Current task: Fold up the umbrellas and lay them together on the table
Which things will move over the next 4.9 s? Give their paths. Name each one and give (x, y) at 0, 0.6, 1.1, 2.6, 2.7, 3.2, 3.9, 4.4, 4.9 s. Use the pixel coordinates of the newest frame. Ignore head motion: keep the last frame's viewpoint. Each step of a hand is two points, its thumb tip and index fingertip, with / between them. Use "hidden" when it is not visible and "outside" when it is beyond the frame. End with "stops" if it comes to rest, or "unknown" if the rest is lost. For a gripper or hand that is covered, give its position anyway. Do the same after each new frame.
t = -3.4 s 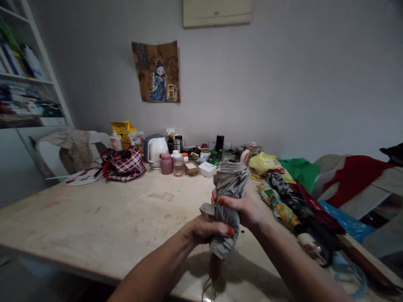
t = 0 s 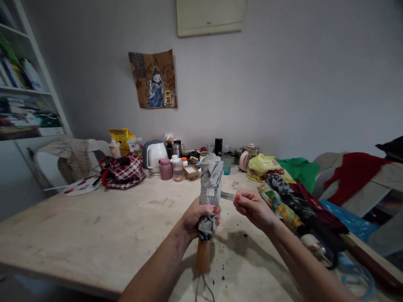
grey folding umbrella with wooden handle: (208, 206) (196, 202) (207, 204) (217, 213) (216, 213) (216, 211) (216, 213) (219, 216) (223, 205)
left hand: (217, 212)/(217, 209) (199, 199)/(202, 203) (214, 206)/(213, 204) (227, 218)/(224, 209) (226, 218)/(223, 210) (227, 218)/(224, 209) (226, 217)/(223, 205) (229, 221)/(221, 210) (222, 204)/(224, 197)
right hand: (236, 196)/(242, 206) (236, 196)/(242, 203) (237, 197)/(242, 208) (234, 204)/(239, 213) (236, 203)/(240, 213) (232, 203)/(236, 213) (226, 203)/(231, 215) (220, 210)/(227, 215) (226, 221)/(222, 197)

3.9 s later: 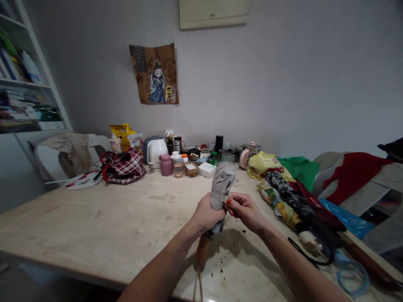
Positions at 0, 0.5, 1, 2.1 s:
grey folding umbrella with wooden handle: (216, 208) (219, 212) (223, 201) (267, 211)
left hand: (225, 213)/(223, 201) (228, 217)/(221, 206) (223, 200)/(224, 193) (216, 201)/(219, 200)
right hand: (227, 199)/(231, 211) (220, 206)/(227, 211) (225, 217)/(222, 194) (273, 244)/(271, 239)

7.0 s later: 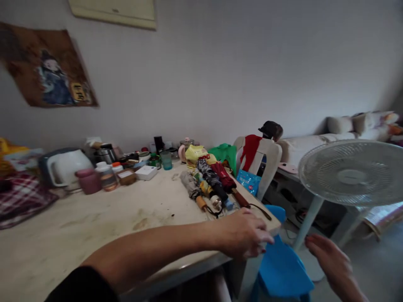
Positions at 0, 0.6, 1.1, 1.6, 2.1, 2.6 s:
grey folding umbrella with wooden handle: (193, 189) (183, 189) (179, 188) (163, 169) (149, 179) (148, 178)
left hand: (264, 252)/(271, 243) (124, 200)/(132, 198) (130, 208)/(139, 206) (137, 204)/(143, 203) (142, 180)/(142, 191) (143, 185)/(144, 197)

